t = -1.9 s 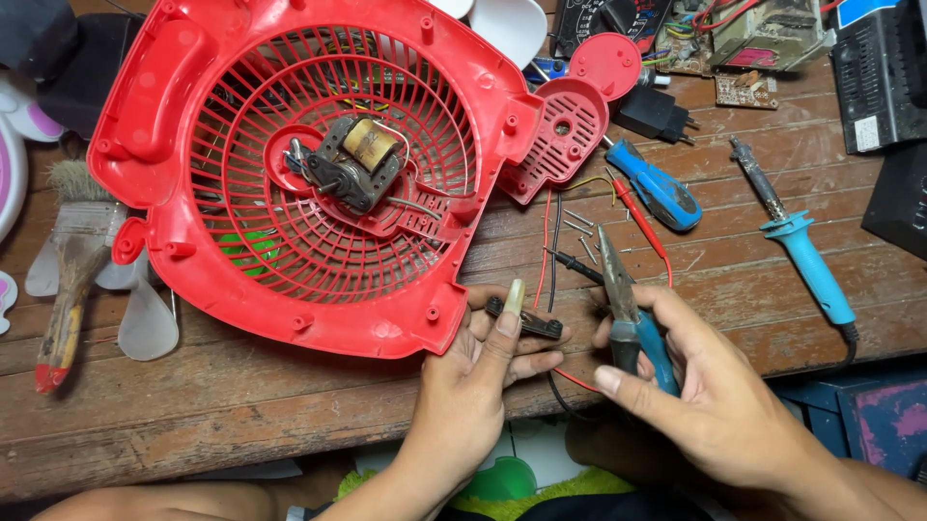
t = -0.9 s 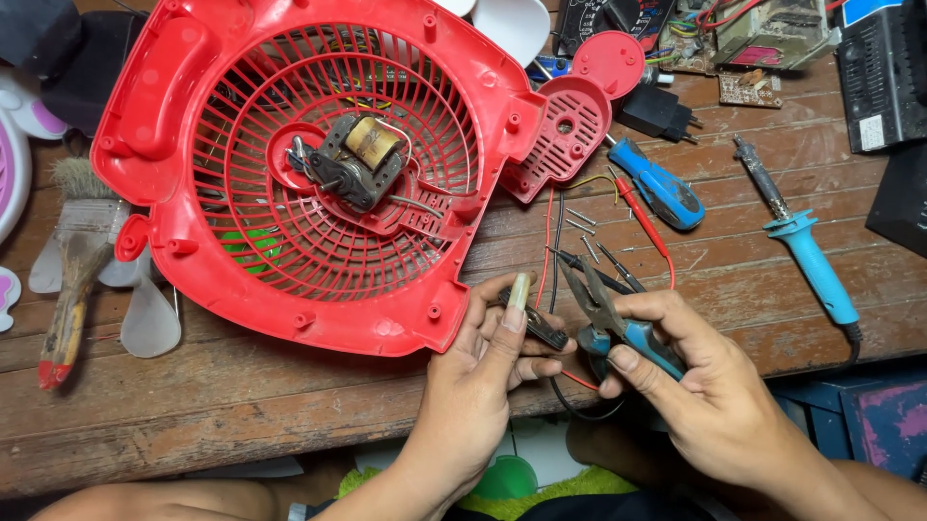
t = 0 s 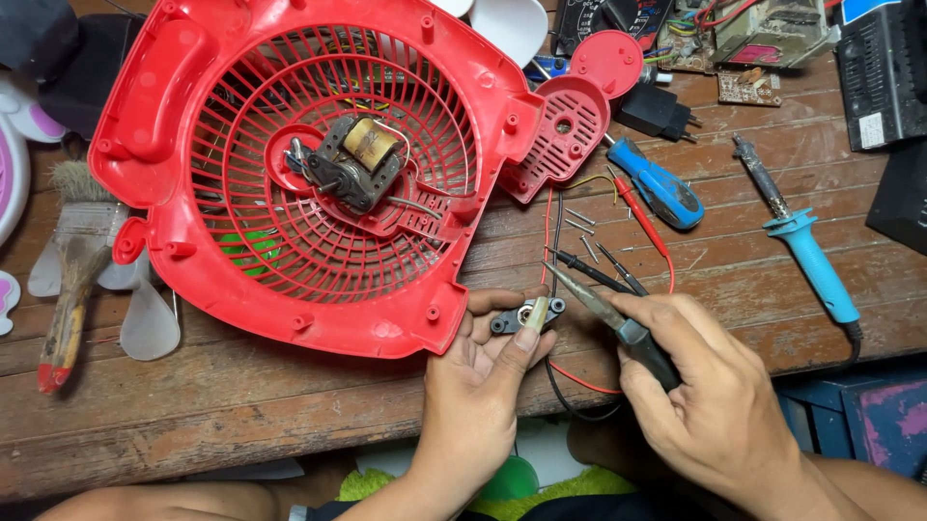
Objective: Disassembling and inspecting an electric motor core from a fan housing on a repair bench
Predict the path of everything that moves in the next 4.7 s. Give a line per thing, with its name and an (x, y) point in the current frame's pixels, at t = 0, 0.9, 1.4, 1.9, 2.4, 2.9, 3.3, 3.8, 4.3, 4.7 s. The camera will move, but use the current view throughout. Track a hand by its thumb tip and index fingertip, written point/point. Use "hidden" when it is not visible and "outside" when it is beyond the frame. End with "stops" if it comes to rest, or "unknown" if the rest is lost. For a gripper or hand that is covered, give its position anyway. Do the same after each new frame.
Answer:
needle-nose pliers with teal handles: (629, 331) (637, 298) (649, 304) (653, 305) (639, 320) (636, 339) (641, 358) (656, 329) (687, 291) (685, 288)
dark metal motor bearing bracket: (526, 316) (529, 311) (536, 326) (542, 333) (546, 328) (547, 329) (545, 332) (540, 334) stops
left hand: (532, 331)/(519, 304) (493, 321)/(508, 294) (503, 328)/(512, 300) (526, 335)/(549, 304) (554, 357)/(535, 320) (558, 358)/(543, 316) (567, 360)/(542, 314) (564, 357)/(536, 325) (561, 352)/(530, 327) (561, 351)/(529, 318)
right hand: (639, 352)/(609, 299) (660, 330)/(613, 278) (675, 316)/(624, 271) (675, 311)/(620, 274) (636, 338)/(620, 278) (618, 357)/(604, 294) (614, 371)/(591, 324) (637, 346)/(638, 300) (674, 307)/(688, 269) (668, 305)/(695, 252)

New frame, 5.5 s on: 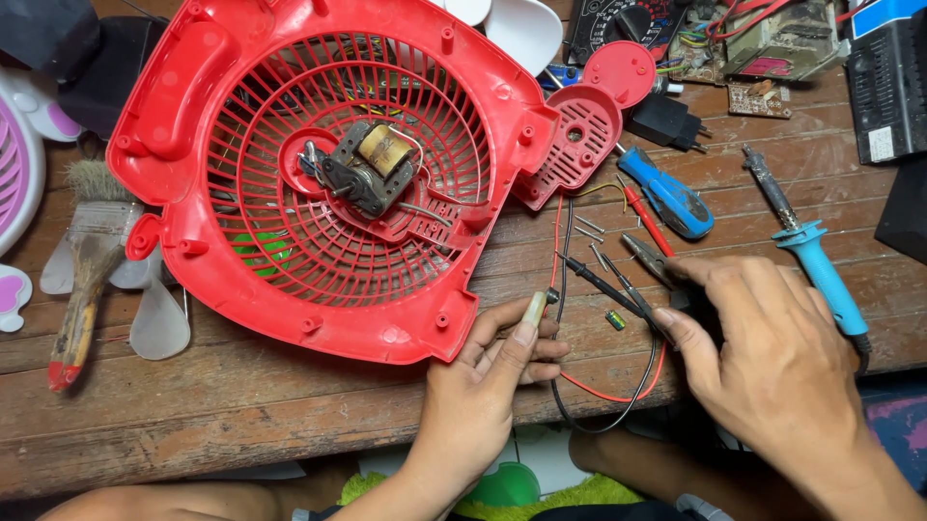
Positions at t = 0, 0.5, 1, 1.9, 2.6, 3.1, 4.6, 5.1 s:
needle-nose pliers with teal handles: (675, 282) (695, 305) stops
dark metal motor bearing bracket: (546, 300) (570, 332) (542, 318) (550, 321) (552, 324) (570, 300) (499, 253) (504, 249)
left hand: (528, 329)/(540, 301) (542, 342)/(561, 312) (519, 310)/(521, 292) (516, 314)/(523, 299) (513, 320)/(526, 290) (546, 360)/(553, 348) (525, 415)/(527, 403) (464, 465)/(504, 437)
right hand: (666, 317)/(676, 266) (582, 345)/(583, 311) (575, 334)/(579, 315) (559, 341)/(573, 310) (556, 347)/(559, 308) (570, 320)/(574, 275) (504, 275)/(527, 233) (510, 268)/(528, 222)

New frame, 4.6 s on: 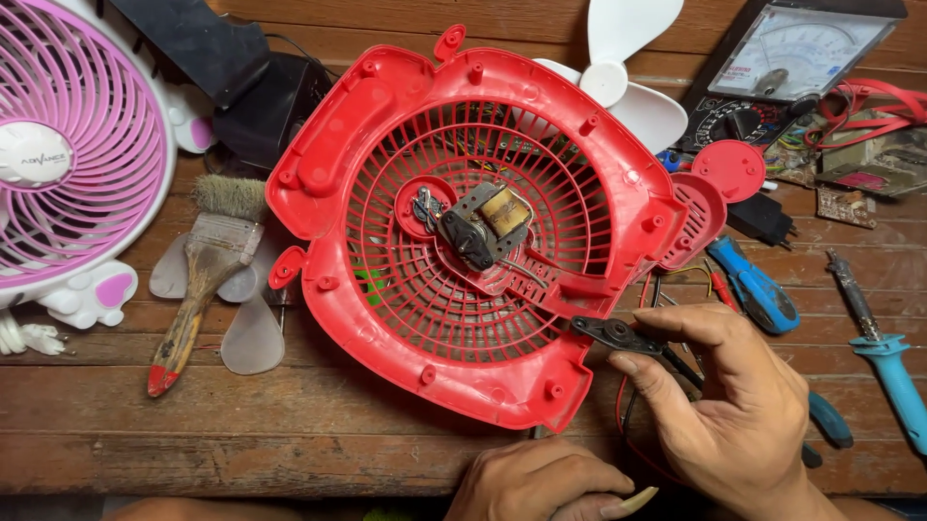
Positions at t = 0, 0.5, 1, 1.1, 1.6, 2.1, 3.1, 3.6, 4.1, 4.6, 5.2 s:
dark metal motor bearing bracket: (616, 334) (631, 335) (656, 322) (657, 325) (643, 330) (671, 351) (724, 399) (720, 407) (702, 399) stops
dark metal motor bearing bracket: (466, 237) (466, 237) (476, 238) (478, 239) (488, 240) (664, 442) (697, 460) (695, 415) (686, 406) stops
left hand: (623, 500)/(625, 487) outside (472, 237)/(490, 229) (471, 236)/(499, 229) (471, 235)/(496, 244) (681, 501)/(659, 404) (713, 482)/(706, 442) (705, 449)/(697, 401) (701, 442)/(683, 391) (709, 447)/(684, 397) (699, 438)/(682, 397)
right hand: (619, 356)/(648, 320) (635, 355)/(661, 314) (661, 338)/(672, 299) (662, 338)/(669, 301) (650, 342)/(654, 306) (684, 367)/(680, 325) (734, 424)/(724, 374) (716, 441)/(717, 349) (710, 431)/(698, 383) stops

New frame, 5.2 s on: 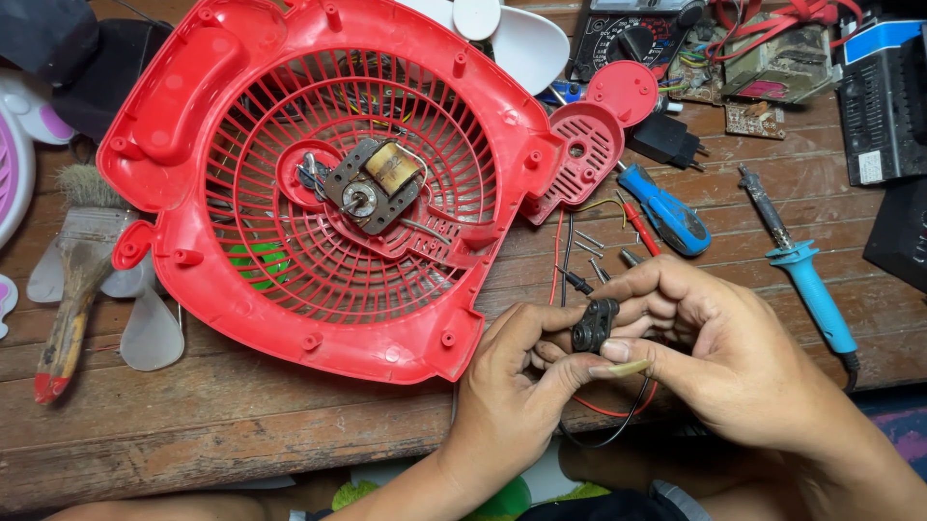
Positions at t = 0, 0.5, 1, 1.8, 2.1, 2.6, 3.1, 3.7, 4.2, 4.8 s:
dark metal motor bearing bracket: (601, 321) (603, 321) (603, 323) (593, 321) (595, 324) (589, 309) (571, 303) (571, 309) (569, 308) (575, 300)
dark metal motor bearing bracket: (585, 330) (588, 330) (585, 339) (590, 333) (592, 335) (585, 320) (567, 314) (567, 319) (565, 318) (572, 311)
left hand: (598, 358)/(582, 322) (594, 356)/(590, 319) (597, 359)/(590, 298) (576, 346)/(582, 287) (576, 346)/(587, 289) (573, 317)/(581, 291) (552, 309)/(558, 284) (552, 310)/(558, 288) (547, 304)/(555, 287) (542, 303)/(558, 272)
right hand: (610, 346)/(599, 305) (605, 350)/(609, 310) (604, 346)/(609, 306) (619, 336)/(624, 315) (622, 340)/(627, 319) (599, 336)/(617, 309) (575, 331)/(593, 289) (591, 331)/(603, 305) (583, 337)/(596, 301) (599, 322)/(606, 292)

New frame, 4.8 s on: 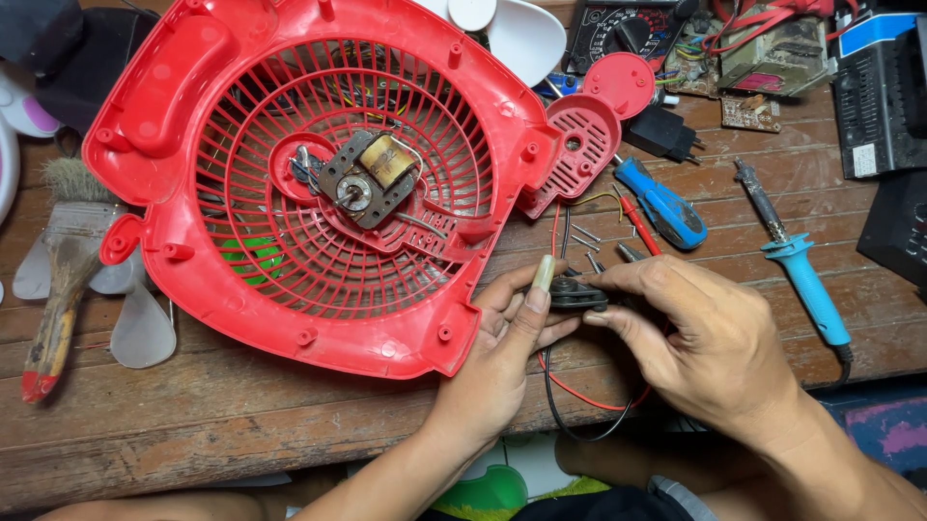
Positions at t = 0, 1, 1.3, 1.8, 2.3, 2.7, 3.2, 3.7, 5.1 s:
dark metal motor bearing bracket: (574, 292) (600, 274) (589, 283) (592, 297) (599, 313) (599, 304) (599, 311) (599, 317) (598, 319)
dark metal motor bearing bracket: (571, 304) (597, 289) (585, 296) (584, 308) (583, 323) (588, 322) (589, 329) (584, 326) (583, 324)
left hand: (540, 295)/(556, 264) (536, 297)/(554, 280) (539, 299)/(553, 280) (564, 319)/(567, 291) (603, 354)/(592, 311) (602, 355)/(607, 303) (607, 355)/(616, 314) (595, 344)/(598, 290) (604, 350)/(592, 297)
right hand: (597, 314)/(604, 284) (637, 295)/(653, 268) (631, 299)/(635, 273) (613, 310)/(614, 287) (619, 308)/(598, 289) (616, 311)/(596, 275) (620, 304)/(598, 293) (620, 299)/(607, 292) (619, 301)/(606, 294)

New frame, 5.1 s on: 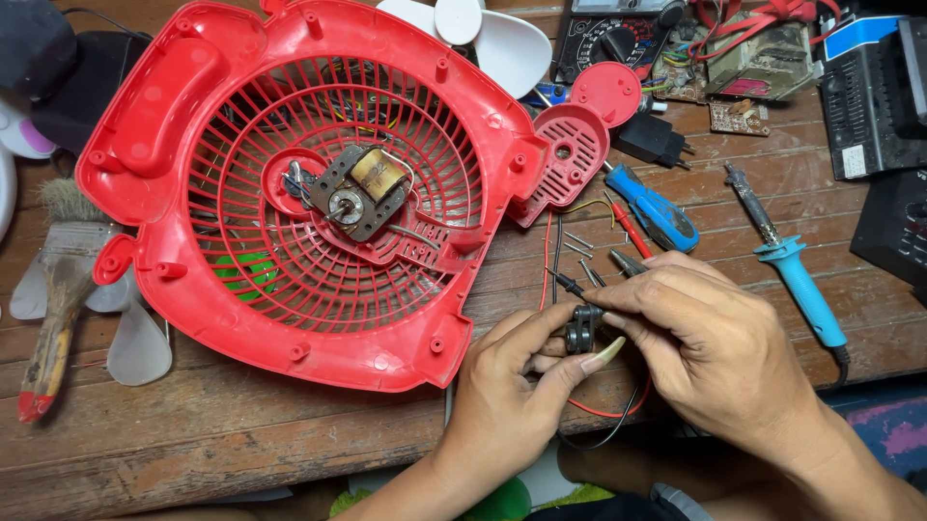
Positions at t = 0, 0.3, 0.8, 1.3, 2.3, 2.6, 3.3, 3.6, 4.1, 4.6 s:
dark metal motor bearing bracket: (588, 329) (588, 329) (585, 328) (584, 332) (594, 332) (601, 337) (610, 287) (542, 291) (504, 284) (507, 276)
dark metal motor bearing bracket: (575, 333) (575, 333) (573, 333) (575, 336) (579, 339) (586, 344) (517, 438) (114, 260) (199, 273) (272, 295)
left hand: (596, 358)/(583, 306) (597, 362)/(583, 310) (597, 361)/(587, 311) (594, 362)/(588, 307) (612, 372)/(601, 312) (615, 383)/(596, 314) (552, 464)/(532, 396) (178, 287)/(148, 225) (247, 303)/(221, 249) (311, 328)/(284, 271)
right hand: (608, 310)/(596, 303) (609, 310)/(591, 296) (605, 311)/(587, 297) (602, 322)/(586, 302) (603, 321)/(582, 298) (611, 320)/(590, 301) (628, 249)/(603, 240) (551, 286)/(542, 239) (508, 308)/(511, 244) (509, 281)/(529, 270)

